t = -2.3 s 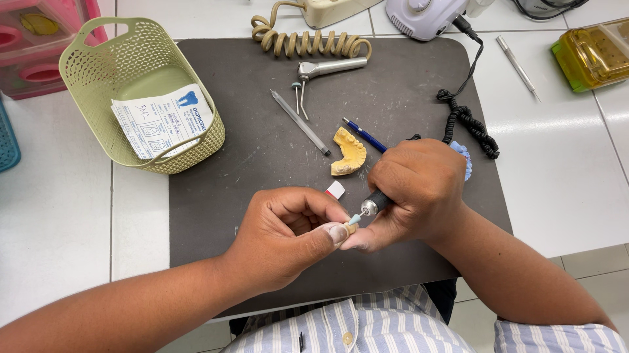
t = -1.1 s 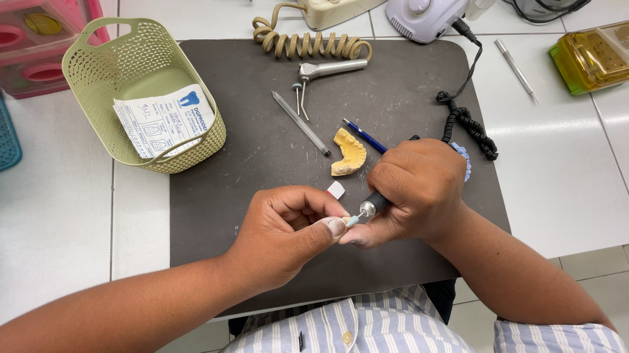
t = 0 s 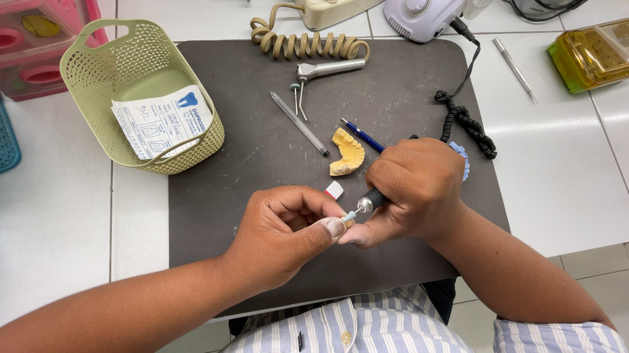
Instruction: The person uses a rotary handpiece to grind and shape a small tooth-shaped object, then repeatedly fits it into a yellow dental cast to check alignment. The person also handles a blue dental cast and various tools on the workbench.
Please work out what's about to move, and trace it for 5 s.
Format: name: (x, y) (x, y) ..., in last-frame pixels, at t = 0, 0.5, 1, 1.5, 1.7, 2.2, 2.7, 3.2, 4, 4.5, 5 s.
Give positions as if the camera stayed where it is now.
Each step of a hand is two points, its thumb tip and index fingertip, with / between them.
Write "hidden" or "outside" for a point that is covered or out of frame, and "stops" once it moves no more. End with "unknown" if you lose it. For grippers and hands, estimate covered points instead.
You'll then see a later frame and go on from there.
small ivory tooth crown: (347, 223) (348, 223) (343, 220) (343, 216) (342, 218) (341, 213) (339, 212) stops
left hand: (335, 225)/(342, 223) (335, 225)/(342, 223) (333, 220)/(340, 219) (331, 217)/(340, 215) (331, 220)/(342, 216) (330, 216)/(340, 213) (327, 216)/(338, 210) stops
right hand: (332, 244)/(388, 193) (332, 244)/(387, 192) (331, 240)/(383, 192) (330, 236)/(389, 191) (328, 234)/(387, 191) (328, 235)/(386, 191) (330, 231)/(388, 190) stops

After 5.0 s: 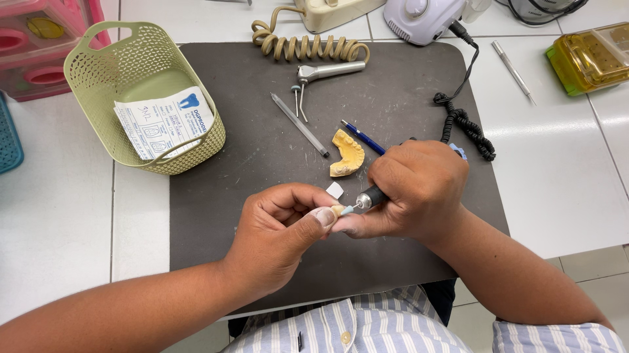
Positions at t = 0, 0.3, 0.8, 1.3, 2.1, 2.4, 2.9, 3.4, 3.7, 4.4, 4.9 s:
black rotary handpiece: (374, 196) (375, 192) (373, 197) (375, 192) (376, 190) (373, 193) (373, 194) (388, 217) (390, 224) (378, 198) (377, 199)
left hand: (325, 215)/(335, 209) (325, 216)/(335, 208) (325, 210)/(336, 204) (324, 208)/(334, 204) (328, 215)/(337, 209) (332, 217)/(341, 215) (328, 216)/(338, 215) (330, 208)/(339, 204) (333, 215)/(341, 213) (331, 222)/(341, 220) (330, 221)/(340, 220)
right hand: (326, 230)/(388, 191) (329, 231)/(391, 190) (324, 224)/(389, 189) (327, 229)/(391, 190) (330, 226)/(390, 186) (330, 233)/(382, 185) (330, 232)/(383, 189) (337, 215)/(342, 193) (345, 220)/(349, 197) (336, 231)/(387, 192) (334, 232)/(387, 193)

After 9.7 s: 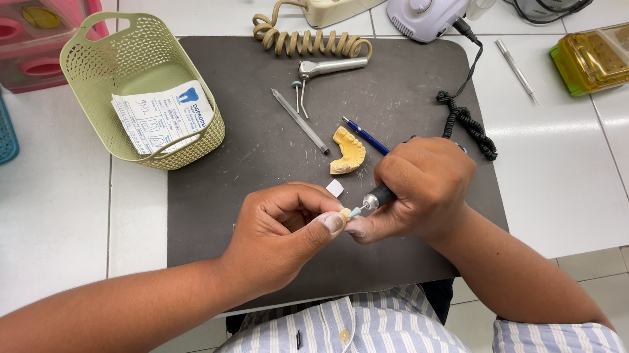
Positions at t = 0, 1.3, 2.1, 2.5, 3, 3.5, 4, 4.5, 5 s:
black rotary handpiece: (382, 196) (413, 103) (427, 108) stops
small ivory tooth crown: (345, 214) (335, 205) (338, 199) (342, 208) (346, 214) (347, 216) (347, 221) (348, 220) (351, 217)
left hand: (335, 221)/(340, 219) (322, 201)/(334, 212) (330, 212)/(337, 201) (328, 216)/(340, 205) (332, 223)/(348, 210) (335, 227)/(343, 216) (338, 230)/(343, 222) (339, 229)/(341, 223) (339, 227)/(344, 218)
right hand: (336, 226)/(394, 190) (395, 111)/(400, 90) (342, 205)/(348, 191) (342, 214)/(355, 207) (346, 216)/(366, 206) (346, 224)/(365, 209) (346, 230)/(360, 207) (346, 232)/(366, 209) (352, 220)/(362, 203)

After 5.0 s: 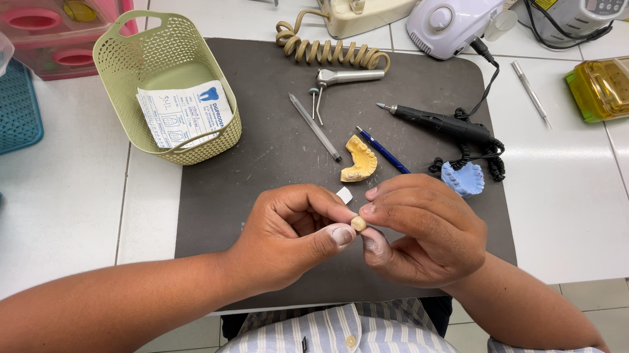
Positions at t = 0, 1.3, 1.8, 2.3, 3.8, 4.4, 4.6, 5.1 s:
small ivory tooth crown: (358, 224) (353, 204) (363, 191) (405, 192) (354, 146) (348, 180) (346, 201) (344, 233)
yellow dental cast: (362, 161) (362, 161) (362, 161) (350, 159) (337, 149) (335, 167) (343, 188) (349, 217)
left hand: (345, 233)/(351, 224) (342, 214)/(346, 210) (334, 198)/(337, 159) (334, 177)/(363, 129) (337, 160)/(342, 123) (338, 173)/(338, 145) (335, 198)/(350, 165) (343, 170)/(367, 205)
right hand: (359, 227)/(370, 210) (352, 214)/(363, 193) (364, 195)/(376, 183) (401, 195)/(413, 179) (350, 154)/(362, 146) (365, 195)/(371, 173) (360, 226)/(380, 206) (353, 265)/(380, 224)

